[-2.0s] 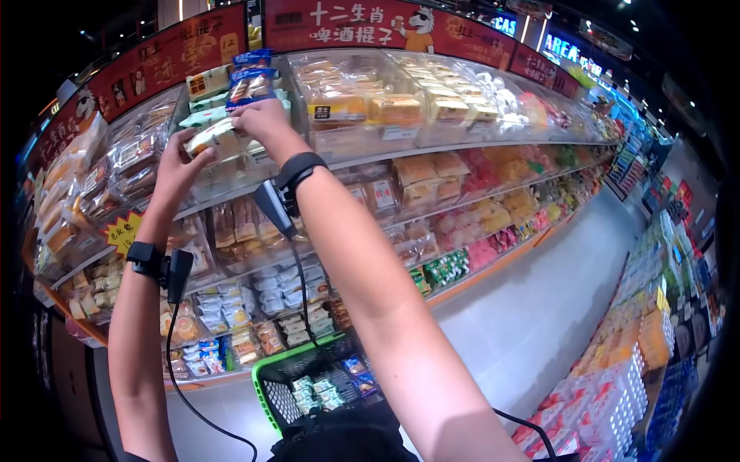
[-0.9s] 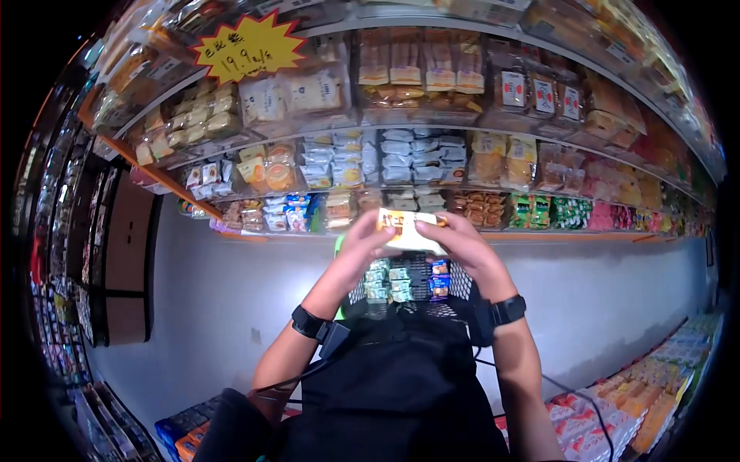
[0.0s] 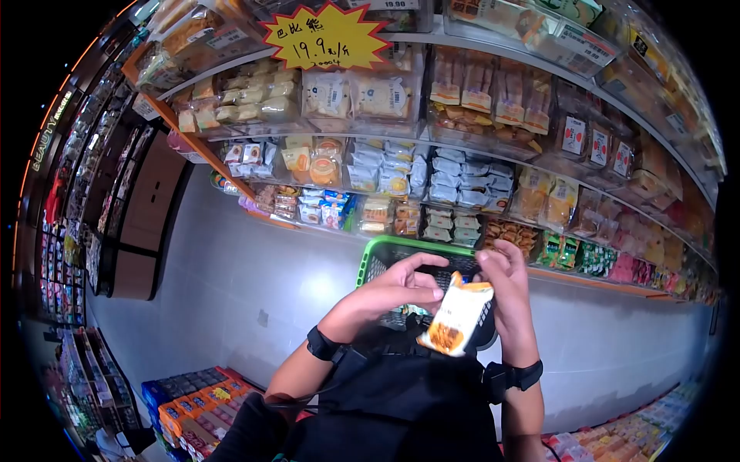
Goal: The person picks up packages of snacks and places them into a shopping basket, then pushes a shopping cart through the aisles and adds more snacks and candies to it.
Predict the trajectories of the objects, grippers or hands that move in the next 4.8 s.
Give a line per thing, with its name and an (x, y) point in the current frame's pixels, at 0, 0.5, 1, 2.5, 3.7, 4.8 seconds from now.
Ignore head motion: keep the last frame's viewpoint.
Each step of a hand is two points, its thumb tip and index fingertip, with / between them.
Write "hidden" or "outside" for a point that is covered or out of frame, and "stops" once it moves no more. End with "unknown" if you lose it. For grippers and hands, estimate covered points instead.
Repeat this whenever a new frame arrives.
cream and orange snack pack: (458, 318) (457, 333) (436, 279) (425, 276) (417, 279) (418, 278)
left hand: (438, 292)/(446, 264) (450, 325)/(462, 307) (413, 274)/(413, 259) (420, 280)/(417, 274) (406, 284)/(408, 271) (487, 165)/(488, 141)
right hand: (486, 254)/(494, 242) (467, 253)/(465, 248) (460, 265)/(454, 265) (430, 278)/(433, 275) (422, 289)/(425, 285) (538, 172)/(540, 162)

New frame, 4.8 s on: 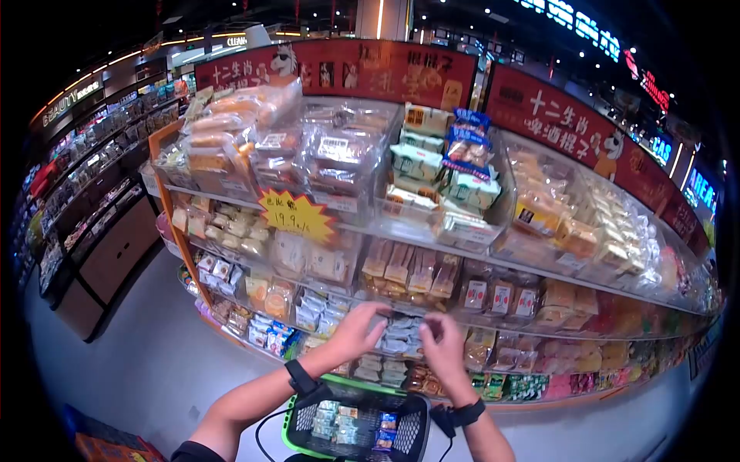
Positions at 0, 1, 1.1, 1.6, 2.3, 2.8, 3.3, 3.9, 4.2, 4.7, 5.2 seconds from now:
blue cookie packet: (467, 148) (467, 148) (467, 148) (467, 148) (442, 145) (445, 164) (398, 352) (366, 437) (387, 430) (388, 421) (388, 421)
green and white snack pack: (472, 191) (472, 191) (460, 187) (471, 184) (458, 164) (491, 173) (434, 326) (401, 426) (393, 434) (392, 417) (375, 401)
left hand: (384, 324)/(387, 308) (430, 191)/(428, 156) (430, 193)/(433, 155) (439, 195)/(449, 158) (441, 180)/(429, 152) (427, 169)/(446, 171) (393, 330)/(412, 335) (369, 432)/(367, 431) (389, 424)/(387, 423) (385, 413)/(388, 422) (367, 393)/(368, 396)
right hand: (423, 327)/(427, 321) (469, 205)/(478, 178) (470, 205)/(477, 180) (474, 203)/(484, 181) (459, 168)/(463, 162) (509, 168)/(484, 162) (443, 321)/(435, 314) (405, 426)/(400, 427) (395, 434)/(391, 436) (393, 419)/(390, 420) (383, 408)/(385, 409)

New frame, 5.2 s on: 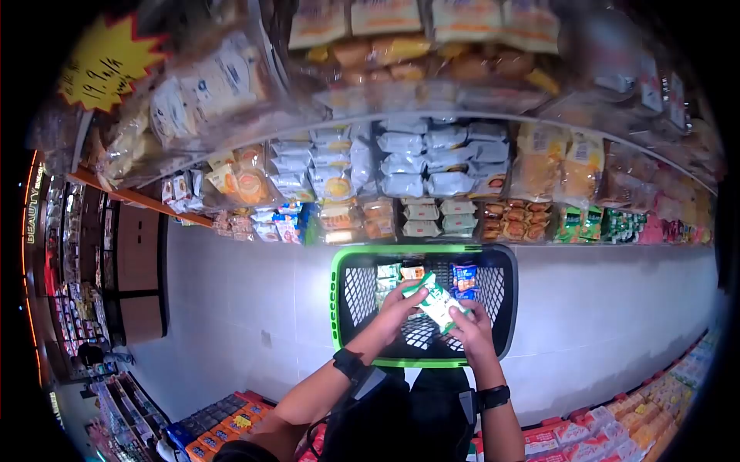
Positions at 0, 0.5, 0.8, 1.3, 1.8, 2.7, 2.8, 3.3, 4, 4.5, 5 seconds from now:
green and white snack pack: (438, 303) (413, 305) stops
left hand: (424, 287)/(426, 285) (406, 305)/(398, 304) (403, 302)/(394, 298) (398, 307)/(390, 293) unknown
right hand: (454, 308)/(459, 302) (418, 296)/(423, 297) (423, 311)/(426, 314) (419, 316)/(418, 313) unknown

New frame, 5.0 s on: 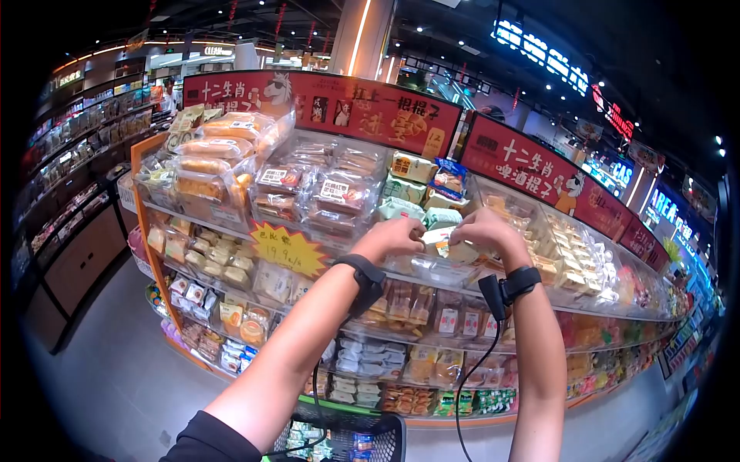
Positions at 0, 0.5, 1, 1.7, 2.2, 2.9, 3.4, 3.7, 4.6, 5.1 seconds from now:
cream and orange snack pack: (449, 243) (451, 241) (438, 288) (359, 404) (375, 402) (358, 404) (353, 427) (332, 451) hidden hidden
left hand: (421, 247)/(418, 231) (423, 241)/(419, 237) (434, 296)/(432, 270) (355, 396)/(354, 395) (361, 411)/(356, 400) (344, 390)/(345, 388) (343, 416)/(342, 414) (324, 443)/(323, 444) (307, 442)/(299, 439) (283, 426)/(284, 427)
right hand: (455, 240)/(464, 236) (450, 234)/(466, 237) (443, 251)/(435, 277) (376, 389)/(363, 395) (383, 402)/(380, 398) (368, 405)/(375, 396) (367, 425)/(364, 425) (341, 449)/(340, 455) (338, 453)/(337, 456) (370, 459)/(365, 456)

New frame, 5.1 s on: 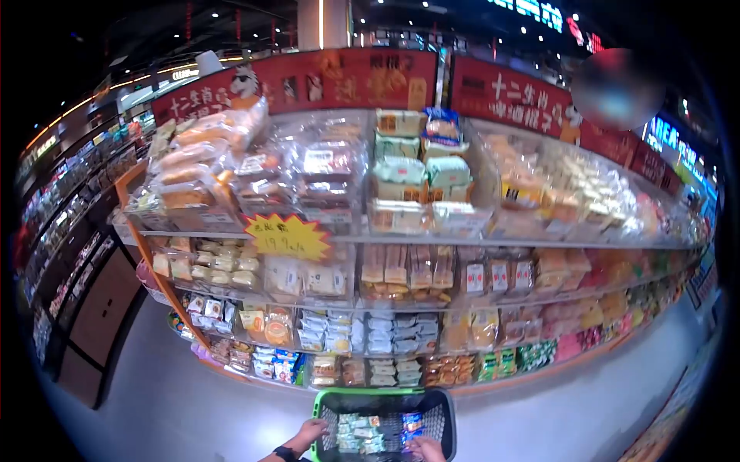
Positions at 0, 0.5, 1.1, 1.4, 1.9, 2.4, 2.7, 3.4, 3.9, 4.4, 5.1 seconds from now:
cream and orange snack pack: (454, 214) (454, 214) (454, 214) (454, 214) (454, 214) (454, 214) (454, 214) (454, 214) (454, 214) (454, 214) (448, 185)
left hand: (326, 424)/(327, 424) (302, 438)/(306, 439) (287, 440)/(293, 439) (275, 458)/(280, 457) (284, 461)/(291, 461) outside outside outside (241, 438)/(243, 438) (256, 301)/(257, 289) (339, 267)/(333, 235)
right hand: (420, 441)/(414, 439) (441, 421)/(438, 421) (447, 296)/(445, 293) (438, 179)/(437, 175) (426, 197)/(433, 201) (428, 195)/(435, 199) (429, 196)/(436, 199) (431, 198)/(438, 199) (417, 205)/(436, 208) (420, 196)/(441, 200) (431, 162)/(447, 163)

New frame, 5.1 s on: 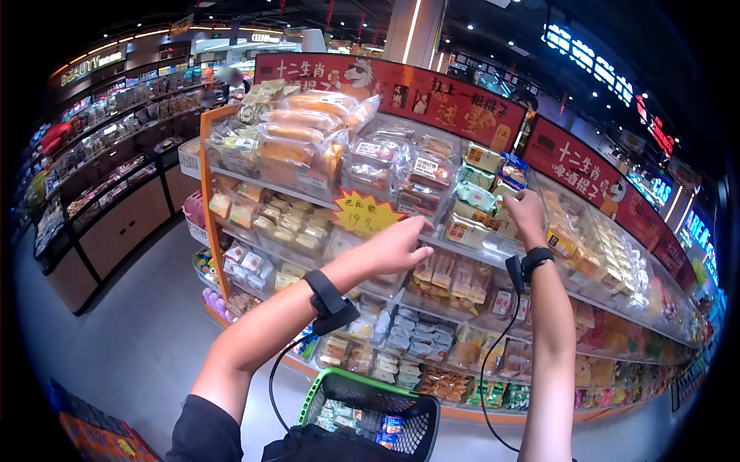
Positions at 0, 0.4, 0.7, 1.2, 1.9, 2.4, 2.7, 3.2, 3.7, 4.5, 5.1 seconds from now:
cream and orange snack pack: (506, 219) (491, 230) (489, 243) (442, 279) (403, 268) (396, 261) (383, 263) (293, 264) (365, 278) (384, 270) (369, 304)
left hand: (430, 252)/(429, 227) (486, 238)/(477, 195) (482, 236)/(473, 221) (429, 268)/(428, 274) (406, 265)/(405, 256) (394, 250)/(399, 249) (384, 238)/(391, 248) (348, 244)/(365, 203) (378, 301)/(408, 260) (378, 288)/(391, 253) (360, 303)/(367, 295)
right hand: (504, 198)/(513, 202) (497, 198)/(481, 206) (485, 254)/(493, 242) (447, 300)/(461, 270) (423, 282)/(431, 259) (434, 257)/(434, 249) (441, 248)/(435, 245) (415, 276)/(450, 218) (435, 213)/(420, 228) (394, 297)/(411, 265) (386, 330)/(393, 301)

